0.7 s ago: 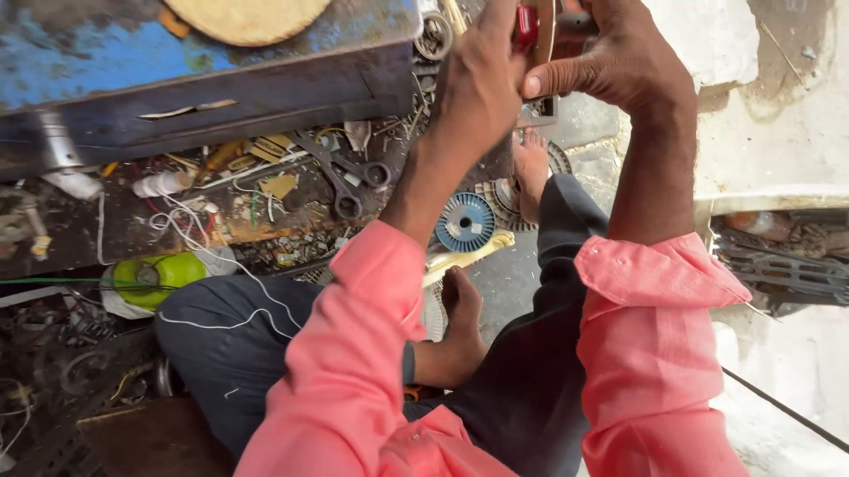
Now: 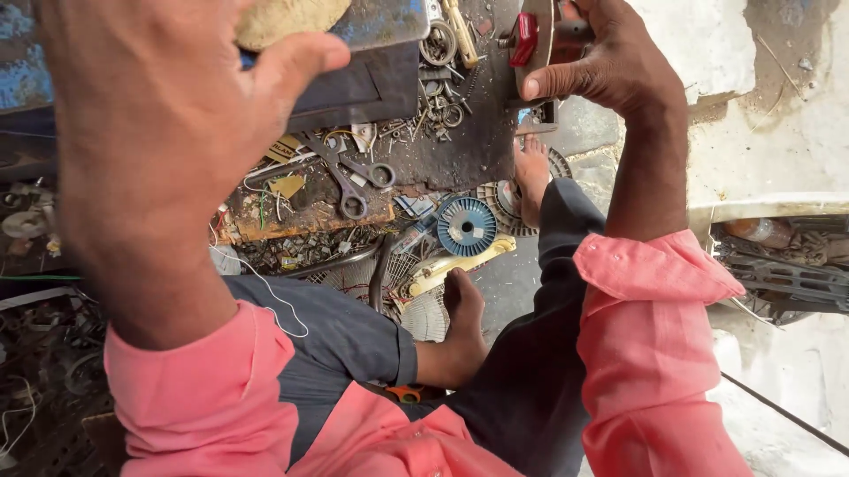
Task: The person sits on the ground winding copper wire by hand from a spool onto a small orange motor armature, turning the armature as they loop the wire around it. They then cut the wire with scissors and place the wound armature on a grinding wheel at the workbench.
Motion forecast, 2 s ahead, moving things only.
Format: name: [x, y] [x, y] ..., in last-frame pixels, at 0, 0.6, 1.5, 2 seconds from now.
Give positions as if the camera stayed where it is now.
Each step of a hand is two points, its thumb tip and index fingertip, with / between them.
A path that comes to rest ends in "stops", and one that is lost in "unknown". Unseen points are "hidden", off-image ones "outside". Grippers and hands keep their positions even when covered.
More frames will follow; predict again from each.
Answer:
round tan wooden disc: [287, 17] [576, 27] [519, 34] [517, 39]
left hand: [299, 76]/[259, 11] [529, 95]/[543, 35] [500, 67]/[511, 13] outside
right hand: [530, 94]/outside [526, 102]/[542, 6] [511, 110]/outside [514, 111]/outside

